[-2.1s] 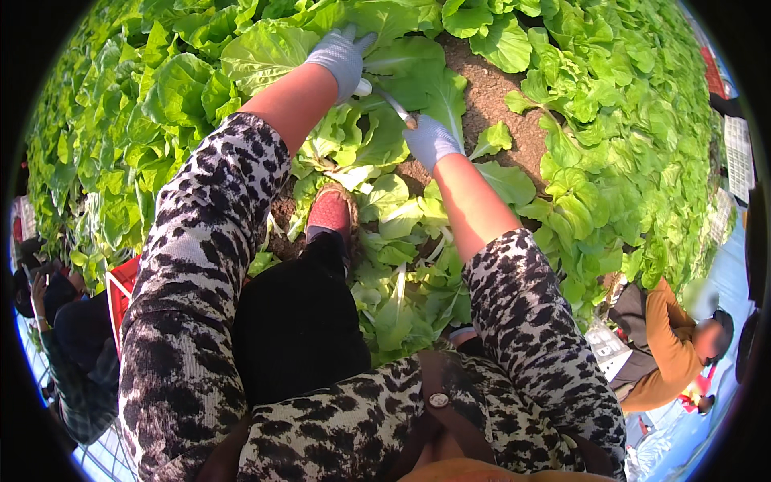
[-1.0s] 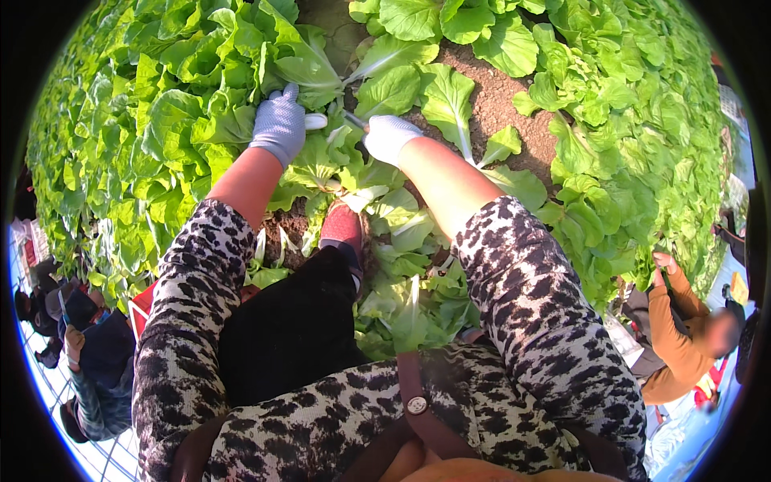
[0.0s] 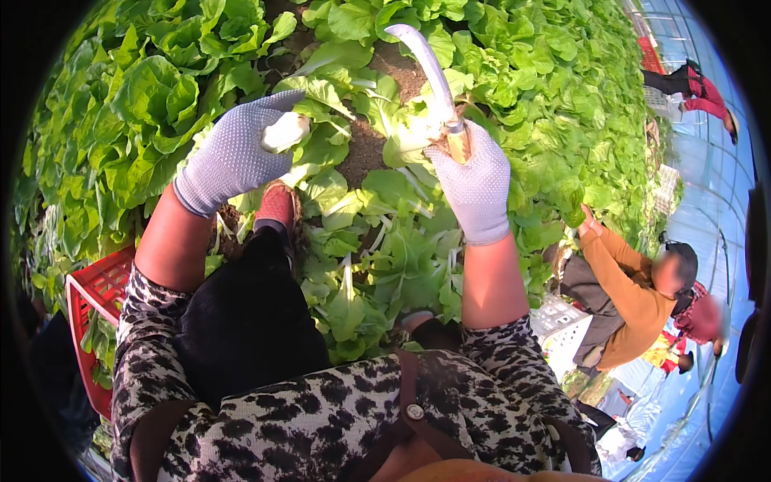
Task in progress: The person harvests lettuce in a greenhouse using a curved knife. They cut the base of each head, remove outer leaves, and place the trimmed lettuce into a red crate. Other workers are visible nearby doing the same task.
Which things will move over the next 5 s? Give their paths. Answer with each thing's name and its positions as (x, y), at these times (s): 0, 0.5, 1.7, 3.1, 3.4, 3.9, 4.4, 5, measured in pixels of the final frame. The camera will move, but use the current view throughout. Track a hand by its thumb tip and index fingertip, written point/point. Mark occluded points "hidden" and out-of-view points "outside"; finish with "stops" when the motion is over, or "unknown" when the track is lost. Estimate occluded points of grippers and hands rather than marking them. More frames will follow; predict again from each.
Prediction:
curved knife with wooden handle: (438, 87) (359, 117) (332, 126) (345, 112) (317, 137) (386, 111) (338, 100) (332, 94)
bunch of lettuce with white stems: (275, 135) (305, 192) (301, 202) (285, 201) (285, 205) (291, 208) (307, 187) (288, 204)
left hand: (282, 153)/(300, 121) (318, 191)/(327, 158) (319, 198)/(324, 171) (277, 183)/(304, 161) (282, 186)/(308, 165) (305, 196)/(310, 179) (320, 176)/(315, 156) (310, 188)/(325, 156)
right hand: (428, 148)/(444, 133) (385, 168)/(392, 155) (362, 168)/(375, 158) (372, 157)/(388, 131) (351, 170)/(364, 142) (363, 168)/(373, 156) (328, 171)/(349, 156) (307, 166)/(324, 155)

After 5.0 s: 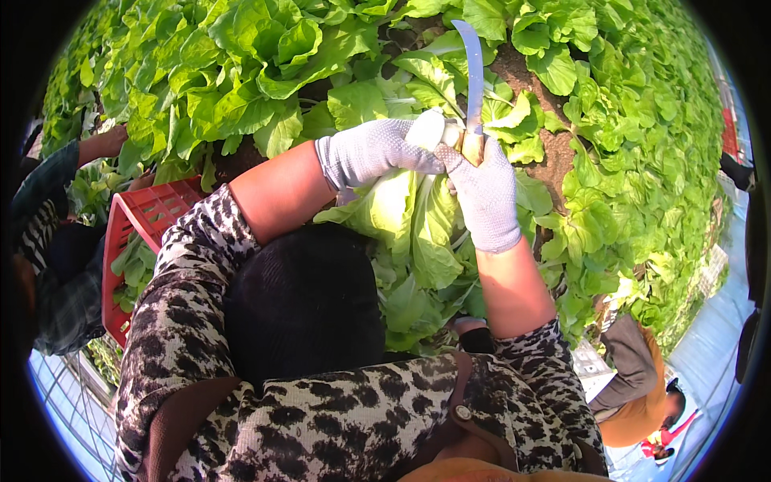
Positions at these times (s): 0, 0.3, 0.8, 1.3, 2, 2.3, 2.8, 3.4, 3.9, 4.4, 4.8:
curved knife with wooden handle: (476, 89) (466, 96) (339, 89) (333, 95) (415, 98) (545, 59) (547, 96) (422, 43) (401, 40) (499, 78) (595, 87)
bunch of lettuce with white stems: (404, 187) (358, 184) (228, 103) (223, 146) (259, 123) (403, 165) (439, 198) (328, 25) (288, 46) (358, 56) (420, 179)
left hand: (436, 178)/(453, 150) (388, 183)/(389, 159) (302, 89)/(289, 80) (279, 129)/(271, 118) (300, 135)/(296, 117) (414, 182)/(430, 146) (455, 216)/(486, 126) (386, 51)/(407, 5) (363, 58)/(348, 32) (391, 78)/(392, 50) (439, 178)/(456, 142)
right hand: (434, 154)/(450, 148) (456, 159)/(470, 149) (352, 114)/(362, 111) (336, 115)/(345, 116) (395, 145)/(414, 134) (502, 131)/(513, 96) (481, 162)/(498, 139) (429, 62)/(430, 72) (404, 56)/(406, 65) (469, 106)/(484, 101) (542, 128)/(561, 123)

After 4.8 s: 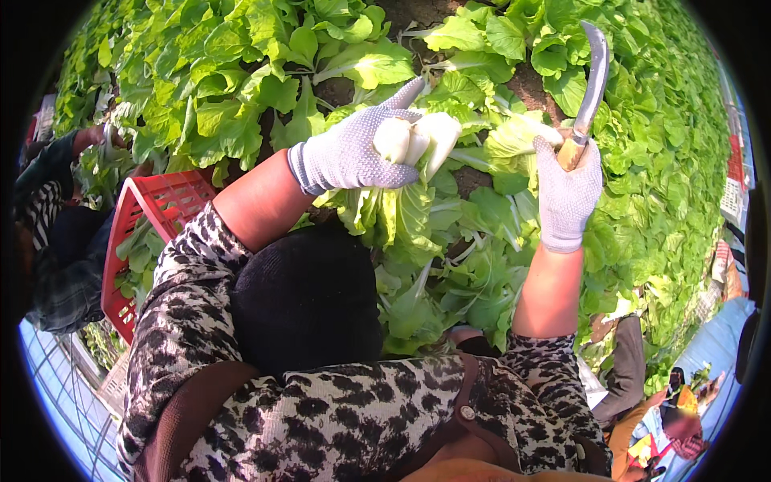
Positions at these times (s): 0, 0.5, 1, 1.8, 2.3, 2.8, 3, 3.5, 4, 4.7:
curved knife with wooden handle: (592, 96) (453, 90) (313, 83) (295, 110) (363, 118) (460, 141) (566, 91) (648, 303) (648, 338) (655, 300)
bunch of lettuce with white stems: (395, 178) (330, 172) (211, 138) (207, 148) (209, 147) (307, 159) (453, 390) (546, 462) (540, 478) outside
left hand: (414, 179)/(435, 145) (362, 164)/(361, 140) (248, 147)/(242, 129) (255, 162)/(246, 145) (263, 161)/(250, 146) (303, 175)/(331, 151) (365, 207)/(412, 193) (539, 314)/(562, 300) (553, 413)/(580, 350) outside
right hand: (531, 136)/(553, 132) (436, 141)/(442, 132) (308, 108)/(315, 99) (307, 121)/(308, 119) (300, 127)/(303, 127) (435, 195)/(452, 183) (500, 178)/(525, 148) (617, 327)/(624, 324) (582, 370)/(591, 346) (617, 312)/(621, 295)

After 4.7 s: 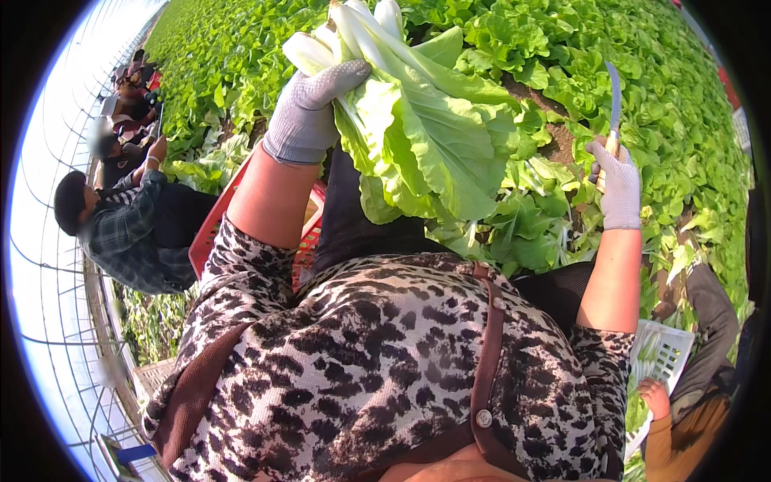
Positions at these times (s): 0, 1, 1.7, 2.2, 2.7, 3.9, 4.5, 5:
curved knife with wooden handle: (616, 114) (576, 171) (542, 188) (540, 194) (592, 159) (564, 185) (636, 167) (614, 189)
bunch of lettuce with white stems: (404, 120) (248, 262) (240, 261) (242, 247) (235, 227) (235, 227) hidden hidden
left hand: (352, 78)/(374, 45) (244, 268)/(241, 282) (239, 272)/(221, 273) (275, 286)/(269, 269) (263, 246)/(261, 243) (306, 226)/(298, 200) (312, 201)/(310, 199) (475, 172)/(479, 163)
right hand: (595, 142)/(596, 139) (574, 204)/(580, 204) (550, 219)/(558, 214) (547, 226)/(554, 218) (581, 195)/(591, 193) (561, 219)/(572, 218) (611, 211)/(621, 218) (595, 221)/(601, 224)

